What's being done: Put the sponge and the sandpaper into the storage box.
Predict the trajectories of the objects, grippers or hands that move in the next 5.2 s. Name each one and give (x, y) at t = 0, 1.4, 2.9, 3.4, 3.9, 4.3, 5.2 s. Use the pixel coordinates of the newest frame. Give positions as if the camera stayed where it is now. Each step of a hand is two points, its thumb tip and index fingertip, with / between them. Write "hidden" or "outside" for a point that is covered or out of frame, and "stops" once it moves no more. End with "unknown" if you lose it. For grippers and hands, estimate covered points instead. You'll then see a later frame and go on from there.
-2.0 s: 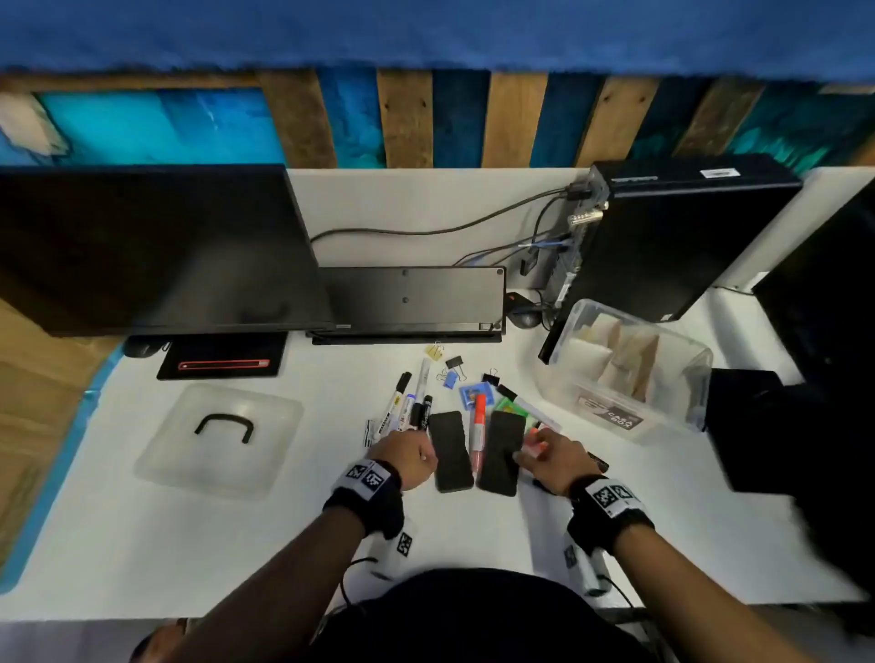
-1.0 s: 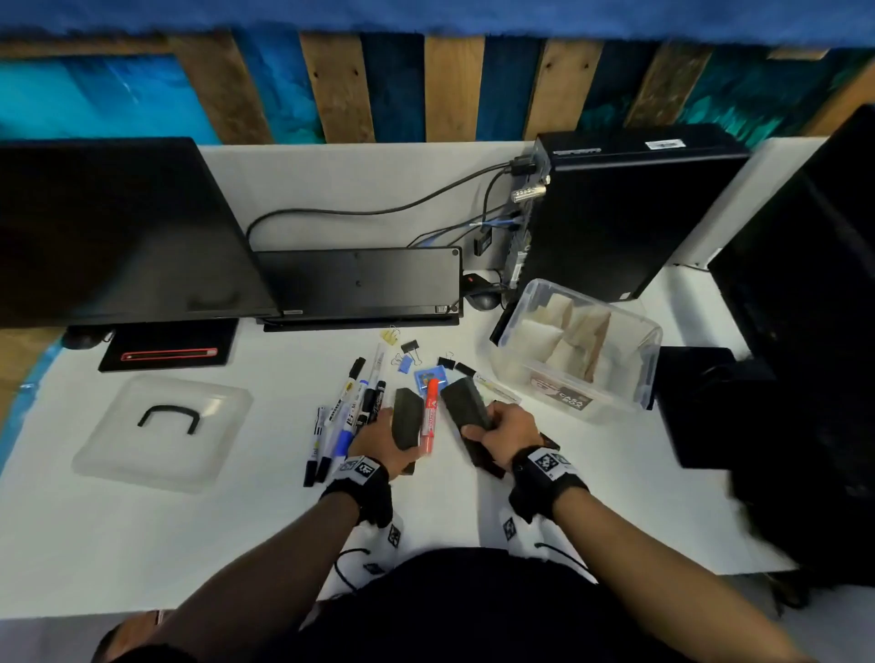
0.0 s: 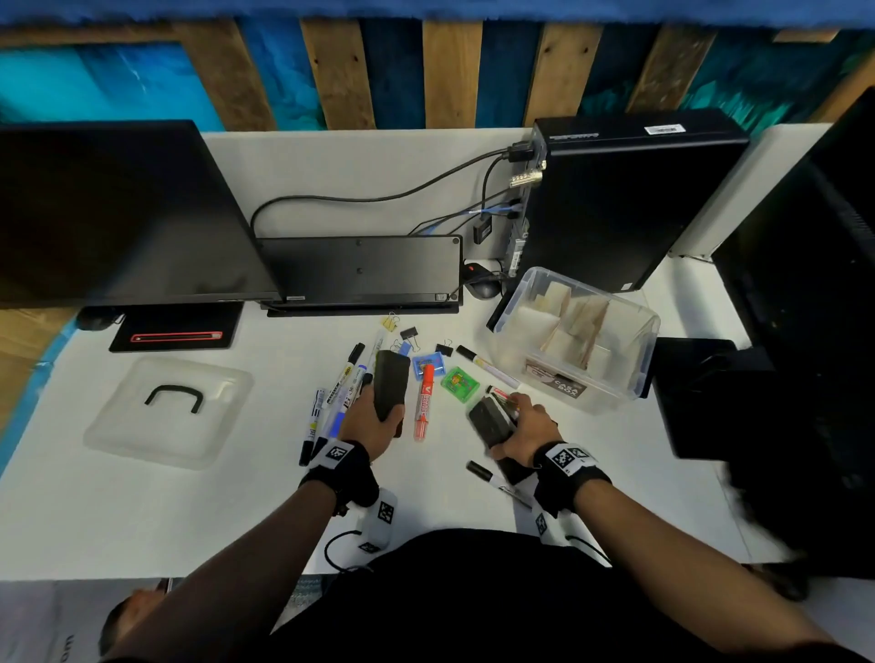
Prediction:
yellow and dark gray sponge: (390, 388) (488, 368) (475, 359) (466, 356) (507, 370) (527, 394) (615, 350)
blue and dark gray sponge: (498, 433) (509, 387) (507, 373) (491, 385) (526, 374) (557, 386) (647, 340)
orange and purple sandpaper pack: (507, 418) (534, 353) (552, 375) (530, 380) (555, 361) (583, 359) (666, 314)
left hand: (401, 406)/(381, 395) (509, 383)/(488, 366) (483, 378)/(495, 377) (487, 383)/(486, 383) (506, 368)/(510, 387) (513, 367)/(497, 337) (548, 348)/(555, 310)
right hand: (487, 453)/(506, 405) (531, 339)/(512, 350) (519, 372)/(513, 357) (491, 376)/(487, 370) (519, 347)/(504, 356) (537, 371)/(517, 362) (621, 336)/(655, 322)

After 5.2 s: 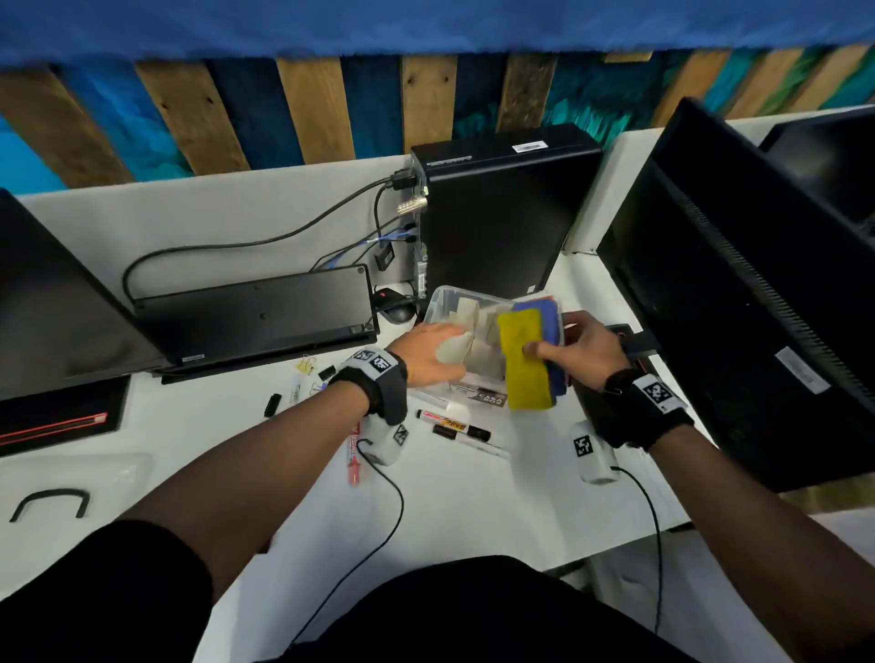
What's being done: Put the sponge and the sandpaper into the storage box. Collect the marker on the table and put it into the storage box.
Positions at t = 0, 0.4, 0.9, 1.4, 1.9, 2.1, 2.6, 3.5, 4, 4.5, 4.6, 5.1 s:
yellow and dark gray sponge: (524, 358) (516, 348) (481, 344) (487, 365) (491, 366) (493, 370) (498, 360) stops
blue and dark gray sponge: (550, 344) (536, 337) (496, 336) (494, 365) (500, 370) (502, 372) (506, 361) stops
orange and purple sandpaper pack: (556, 321) (553, 322) hidden hidden hidden hidden hidden (514, 360) stops
clear storage box with dividers: (485, 344) (474, 362) (456, 370) (454, 368) (455, 366) (459, 368) (466, 360) stops
white marker with orange label: (453, 425) (453, 425) (453, 425) (453, 425) (453, 425) (453, 425) (453, 425) (428, 434) (440, 436) (396, 426) (402, 427) (409, 424)
thin white marker with black cap: (469, 442) (469, 442) (469, 442) (469, 442) (469, 442) (469, 442) (469, 442) (424, 466) (415, 445) (371, 445) (373, 443) (367, 431)
white marker with black cap: (369, 423) (369, 423) (369, 423) (369, 423) (369, 423) (369, 423) (369, 423) (369, 423) (369, 423) (340, 432) (338, 440) (322, 441)
slim black marker: (295, 456) (295, 456) (295, 456) (295, 456) (295, 456) (295, 456) (295, 456) (293, 458) (321, 461) (239, 496) (216, 499) (150, 529)
short white marker with black cap: (219, 498) (219, 498) (219, 498) (219, 498) (219, 498) (219, 498) (219, 498) (219, 498) (219, 498) (219, 498) (219, 498) (190, 497)
left hand: (462, 368)/(464, 328) (442, 405)/(450, 390) (436, 414)/(442, 399) (434, 413)/(441, 398) (434, 412)/(441, 396) (433, 411)/(440, 396) (432, 406)/(441, 374) (298, 478)/(288, 471) (320, 478)/(313, 463) (258, 495)/(264, 475) (248, 498)/(252, 481) (215, 509)/(215, 490)
right hand: (525, 346)/(554, 325) (515, 338)/(565, 289) (476, 354)/(512, 334) (503, 359)/(488, 353) (492, 355)/(490, 353) (495, 359)/(494, 367) (508, 351)/(498, 326) (449, 468)/(452, 456) (445, 458)/(450, 442) (390, 448)/(405, 436) (391, 454)/(413, 443) (398, 451)/(396, 437)

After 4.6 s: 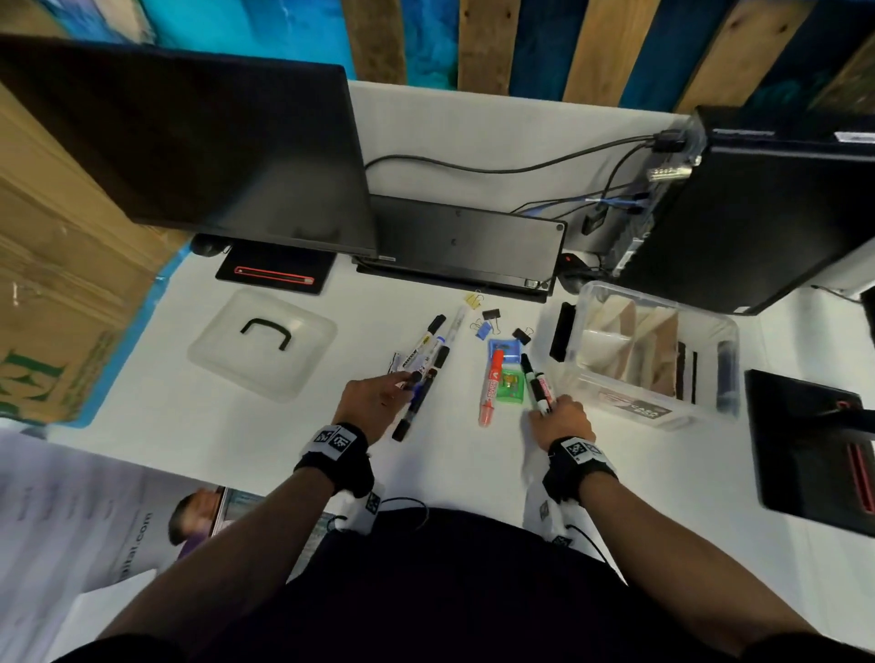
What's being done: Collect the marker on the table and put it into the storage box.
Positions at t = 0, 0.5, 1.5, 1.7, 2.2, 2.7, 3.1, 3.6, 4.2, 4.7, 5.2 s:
slim black marker: (406, 381) (362, 382) (362, 372) (361, 365) (313, 346) (332, 351) (328, 358) (399, 337) (421, 359) (533, 293) (653, 301)
black double-ended marker: (420, 392) (420, 392) (392, 410) (384, 406) (388, 403) (396, 424) (377, 429) (431, 422) (503, 382) (652, 349) hidden
blue and white marker: (420, 366) (420, 366) (396, 393) (394, 391) (411, 400) (419, 396) (387, 420) (441, 419) (517, 378) (673, 335) hidden
white marker with yellow label: (421, 344) (421, 344) (421, 344) (421, 344) (421, 344) (421, 344) (421, 344) (421, 344) (425, 368) (538, 300) (651, 307)
short white marker with black cap: (395, 364) (382, 370) (370, 364) (372, 367) (340, 372) (320, 356) (312, 359) (389, 333) (413, 359) (526, 295) (647, 303)
left hand: (409, 391)/(414, 379) (384, 389)/(391, 373) (396, 401)/(373, 387) (376, 404)/(365, 379) (344, 363)/(321, 363) (355, 372)/(340, 381) (346, 373)/(332, 381) (409, 357)/(404, 349) (424, 387)/(413, 381) (543, 328)/(545, 320) (661, 341)/(656, 342)
right hand: (531, 411)/(553, 412) (543, 412)/(544, 399) (421, 375)/(407, 365) (421, 383)/(410, 373) (432, 411)/(428, 398) (433, 436)/(436, 399) (408, 435)/(400, 419) (445, 444)/(459, 428) (497, 402)/(510, 393) (634, 343)/(647, 333) (661, 340)/(664, 350)

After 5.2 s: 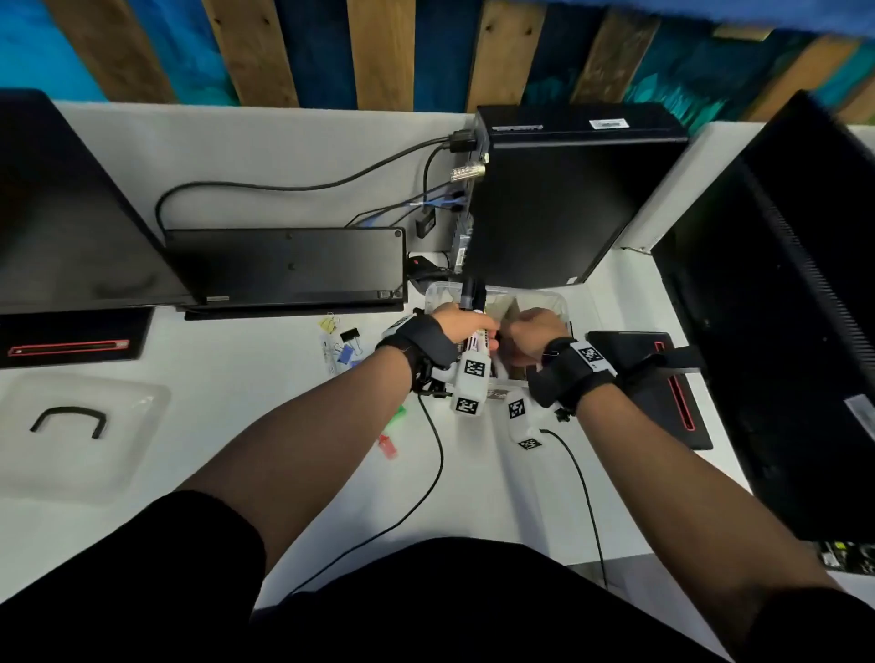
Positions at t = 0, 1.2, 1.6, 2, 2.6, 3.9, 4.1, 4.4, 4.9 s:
red marker: (384, 442) (384, 442) (384, 442) (384, 442) (356, 418) (530, 327) (518, 334) (485, 360) (485, 360)
slim white pen with black cap: (330, 358) (330, 358) (330, 358) (330, 358) (315, 409) (492, 322) (491, 330) hidden hidden
left hand: (497, 332)/(493, 335) (363, 363)/(362, 379) (375, 418)/(382, 409) (347, 426)/(371, 415) (298, 410)/(327, 392) (506, 338)/(499, 315) (484, 341)/(507, 325) (355, 351)/(385, 339) (398, 429)/(391, 391)
right hand: (501, 329)/(506, 337) (495, 287)/(508, 292) (489, 295)/(504, 296) (471, 294)/(480, 288) (369, 442)/(381, 420) (529, 330)/(528, 315) (515, 335)/(510, 317) (491, 352)/(500, 351) (456, 412)/(464, 395)

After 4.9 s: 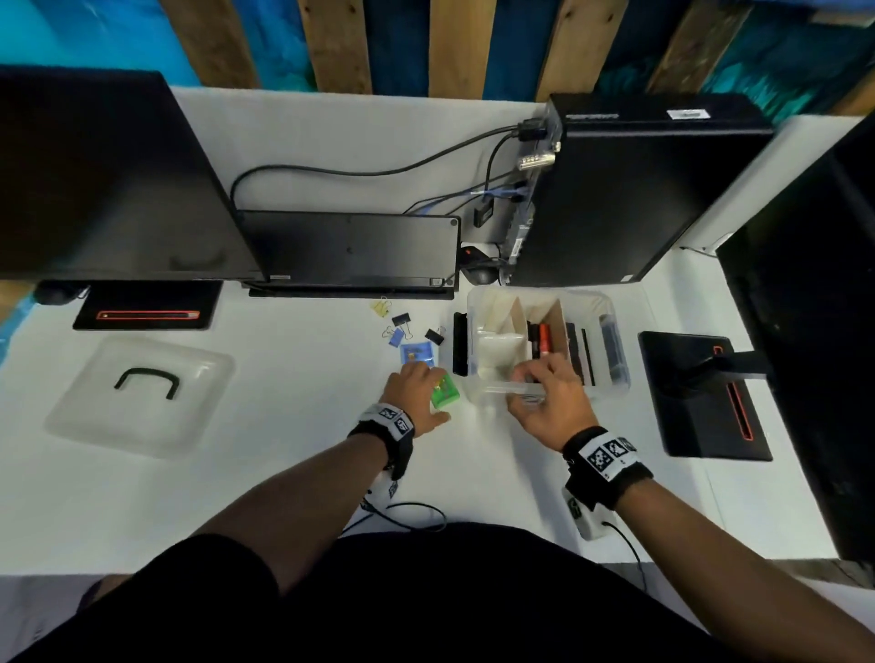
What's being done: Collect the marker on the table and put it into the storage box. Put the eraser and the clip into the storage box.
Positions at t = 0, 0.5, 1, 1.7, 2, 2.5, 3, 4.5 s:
blue eraser: (417, 355) (423, 354) (395, 393) (400, 419) (425, 423) (450, 387) (500, 348) hidden
green eraser: (444, 391) (444, 391) (435, 390) (426, 412) (445, 429) (442, 409) (505, 336) (494, 364)
left hand: (446, 413)/(440, 376) (413, 387)/(423, 344) (396, 409)/(387, 382) (392, 429)/(403, 406) (421, 434)/(428, 392) (452, 389)/(462, 350) (461, 326)/(473, 316) (388, 351)/(396, 339)
right hand: (509, 398)/(517, 384) (442, 446)/(442, 423) (452, 410)/(451, 375) (426, 432)/(430, 392) (435, 454)/(436, 424) (455, 403)/(444, 394) (504, 362)/(502, 331) (466, 354)/(456, 346)

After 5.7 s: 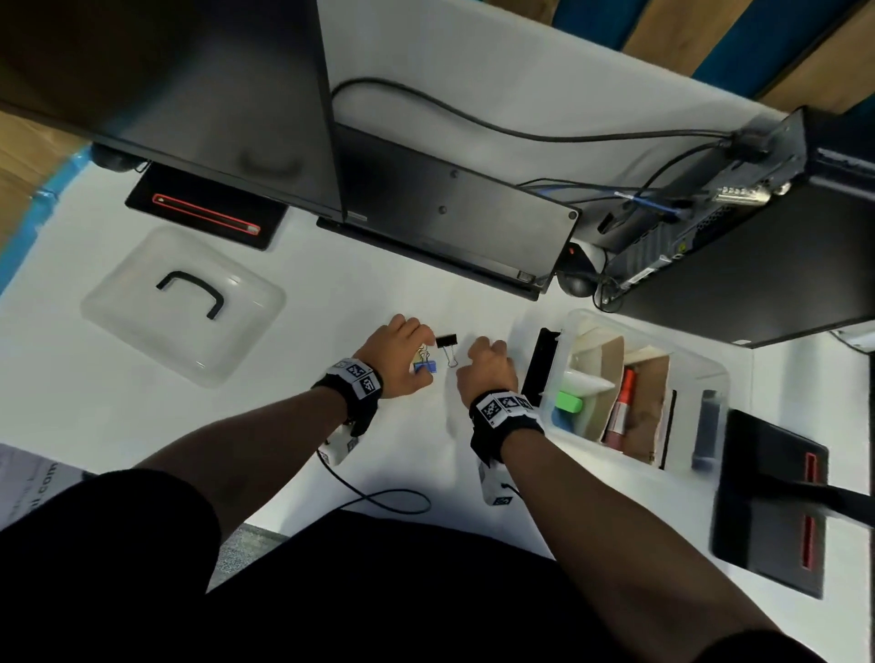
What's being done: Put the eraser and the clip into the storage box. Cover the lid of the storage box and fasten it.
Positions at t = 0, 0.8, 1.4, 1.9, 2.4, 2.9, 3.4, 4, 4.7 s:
yellow and dark gray sponge: (665, 429) (665, 429) hidden hidden (630, 410) (489, 351) stops
blue and dark gray sponge: (670, 430) (670, 430) hidden hidden (638, 416) (499, 355) stops
orange and purple sandpaper pack: (670, 429) (670, 429) hidden hidden (647, 420) (512, 362) stops
clear storage box with dividers: (633, 396) (633, 396) (633, 396) (625, 402) (611, 407) (466, 362) (443, 341) stops
clear lid with black handle: (185, 303) (185, 303) (185, 303) (185, 303) (185, 303) (185, 303) (238, 340) (296, 346) (388, 302)
red marker: (621, 407) (621, 407) (621, 407) (621, 407) (598, 391) (477, 335) (477, 335) (477, 335) hidden
green eraser: (567, 402) (567, 402) (567, 402) (567, 402) (543, 392) (407, 338) stops
yellow binder clip: (417, 362) (386, 352) (574, 346) hidden hidden hidden hidden hidden hidden
blue binder clip: (427, 366) (397, 352) (604, 335) hidden hidden hidden hidden hidden hidden
black binder clip: (446, 340) (447, 374) (592, 367) hidden hidden hidden hidden hidden hidden
black binder clip: (476, 353) (460, 363) (619, 362) hidden hidden hidden hidden hidden hidden
left hand: (426, 372)/(427, 349) (388, 354)/(384, 357) (587, 330)/(578, 329) (576, 367)/(570, 349) (543, 391)/(544, 340) (340, 332)/(341, 335) (283, 405)/(281, 358) (222, 337)/(202, 343) (301, 263)/(309, 267)
right hand: (470, 370)/(477, 353) (437, 379)/(457, 367) (617, 339)/(612, 363) (667, 331)/(651, 328) (750, 420)/(767, 403) (552, 423)/(546, 412) (515, 396)/(506, 391) (505, 402)/(532, 374) (544, 377)/(526, 364)

